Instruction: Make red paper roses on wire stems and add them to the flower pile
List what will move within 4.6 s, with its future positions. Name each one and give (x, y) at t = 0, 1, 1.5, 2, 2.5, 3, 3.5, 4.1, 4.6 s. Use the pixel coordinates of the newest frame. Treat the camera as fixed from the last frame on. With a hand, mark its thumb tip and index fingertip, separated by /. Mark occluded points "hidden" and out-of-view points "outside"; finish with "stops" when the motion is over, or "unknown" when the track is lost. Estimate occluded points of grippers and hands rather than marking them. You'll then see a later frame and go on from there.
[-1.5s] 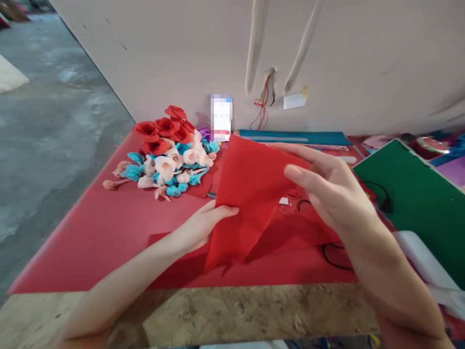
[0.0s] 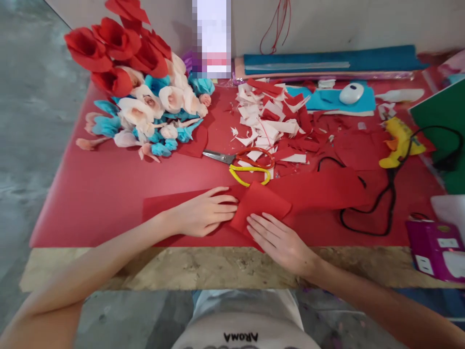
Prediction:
small red paper sheet: (258, 213) (257, 214) (259, 212) (263, 217) (263, 217) (263, 216) (265, 206) (251, 213) (219, 208)
yellow-handled scissors: (237, 162) (237, 162) (237, 162) (238, 163) (256, 145) (342, 21) (330, 52) (327, 57) (327, 57)
left hand: (222, 219)/(233, 219) (231, 232)/(237, 238) (240, 229)/(239, 231) (240, 244)/(245, 234) (246, 230)/(255, 228) (249, 230)/(256, 226) (248, 219)/(255, 222) (237, 234)/(241, 230) (223, 236)/(223, 224)
right hand: (263, 239)/(248, 230) (261, 244)/(246, 234) (252, 252)/(245, 232) (260, 169)/(251, 162) (265, 158)/(253, 135) (328, 49)/(329, 30) (327, 43)/(328, 35) (318, 124)/(299, 113) (236, 240)/(226, 229)

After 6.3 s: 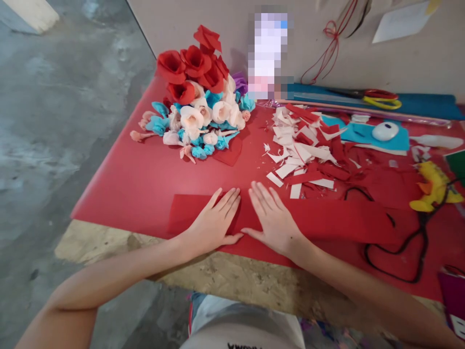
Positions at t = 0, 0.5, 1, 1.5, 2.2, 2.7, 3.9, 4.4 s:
small red paper sheet: (242, 218) (245, 218) (245, 216) (264, 205) (300, 204) (309, 233) (297, 252) (283, 258)
left hand: (243, 231)/(240, 199) (243, 232)/(227, 191) (243, 201)/(241, 195) (264, 200)/(261, 194) (284, 189)/(284, 194) (284, 210)/(297, 232) (278, 247)/(286, 258) (265, 255)/(261, 269)
right hand: (243, 226)/(251, 192) (250, 196)/(251, 182) (255, 197)/(256, 198) (298, 178)/(290, 172) (333, 194)/(313, 186) (340, 208)/(345, 227) (327, 239)/(315, 224) (294, 241)/(291, 245)

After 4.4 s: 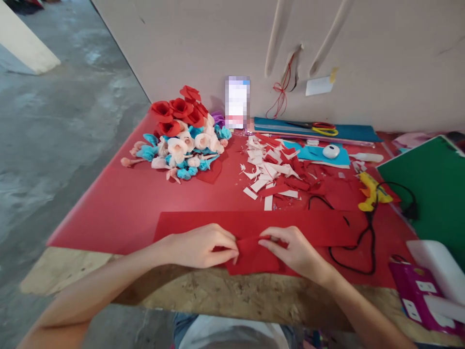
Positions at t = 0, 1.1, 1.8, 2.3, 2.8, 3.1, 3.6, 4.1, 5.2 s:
small red paper sheet: (252, 255) (270, 238) (280, 237) (279, 206) (271, 201) (265, 211) (271, 205) (263, 216) (262, 270)
long folded red paper sheet: (254, 227) (252, 238) (250, 239) (250, 227) (249, 226) (246, 227) (248, 227) (252, 228) (251, 234)
left hand: (236, 253)/(234, 267) (198, 246)/(204, 244) (194, 242)/(198, 243) (207, 215)/(208, 213) (205, 211)/(208, 212) (204, 210)/(208, 213) (201, 212)/(212, 214) (207, 216)/(218, 215) (201, 227)/(217, 216)
right hand: (260, 240)/(260, 246) (281, 259)/(277, 253) (298, 248)/(290, 247) (287, 215)/(283, 216) (284, 214)/(278, 208) (280, 228)/(275, 232) (279, 225)/(274, 218) (272, 227)/(272, 233) (278, 280)/(266, 280)

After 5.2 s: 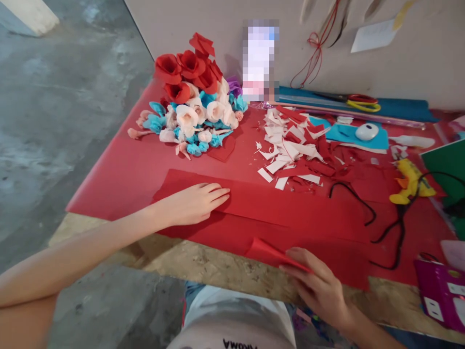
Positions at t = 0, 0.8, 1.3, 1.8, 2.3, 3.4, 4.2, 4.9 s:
small red paper sheet: (276, 256) (241, 200) (238, 196) (239, 204) (243, 204) (224, 199) (220, 201) (218, 201)
long folded red paper sheet: (265, 218) (257, 211) (256, 211) (256, 211) (258, 207) (256, 206) (251, 212) (251, 212)
red paper petal cutout: (223, 149) (223, 149) (223, 149) (223, 149) (223, 149) (223, 149) (219, 151) (239, 149)
left hand: (212, 206)/(229, 196) (227, 159)/(232, 165) (215, 208)/(220, 193) (231, 214)/(237, 204) (231, 213)/(236, 208) (209, 205)/(219, 202) (210, 206)/(216, 202) (211, 204)/(214, 203)
right hand: (294, 267)/(281, 266) (251, 204)/(245, 196) (253, 203)/(247, 190) (254, 207)/(248, 201) (262, 179)/(264, 169) (261, 178)/(252, 170) (223, 141)/(228, 137) (242, 144)/(248, 117)

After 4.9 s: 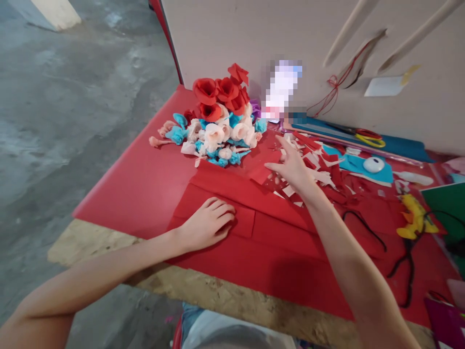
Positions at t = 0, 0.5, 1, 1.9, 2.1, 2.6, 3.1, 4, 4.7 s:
red paper petal cutout: (263, 172) (258, 206) (253, 214) (233, 217) (234, 219) (239, 218) (239, 216) (241, 217) hidden
left hand: (230, 224)/(232, 223) (248, 209)/(243, 216) (243, 215)/(240, 219) (221, 207)/(213, 206) (227, 223)/(226, 219) (231, 232)/(232, 225) (230, 227)/(232, 223) (233, 225)/(244, 216) (230, 224)/(239, 219)
right hand: (265, 166)/(272, 142) (265, 209)/(271, 197) (260, 212)/(260, 210) (245, 223)/(253, 234) (245, 222)/(253, 234) (254, 248)/(253, 243) (265, 227)/(260, 221) (266, 192)/(261, 190) (258, 228)/(244, 217)

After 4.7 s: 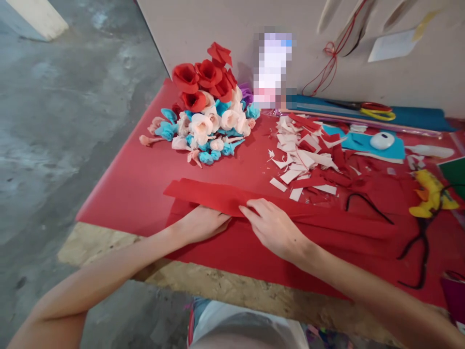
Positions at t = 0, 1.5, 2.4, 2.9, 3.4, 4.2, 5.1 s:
long folded red paper sheet: (272, 228) (282, 235) (292, 241) (284, 233) (277, 233) (284, 225) (280, 221)
left hand: (227, 216)/(236, 210) (232, 230)/(244, 210) (229, 207)/(237, 197) (220, 225)/(228, 216) (245, 248)/(259, 222) (242, 230)/(261, 214) (250, 229)/(268, 213)
right hand: (255, 218)/(240, 209) (327, 265)/(327, 234) (355, 229)/(360, 233) (356, 267)/(340, 247) (336, 264)/(340, 236) (322, 262)/(310, 245) (270, 270)/(268, 243)

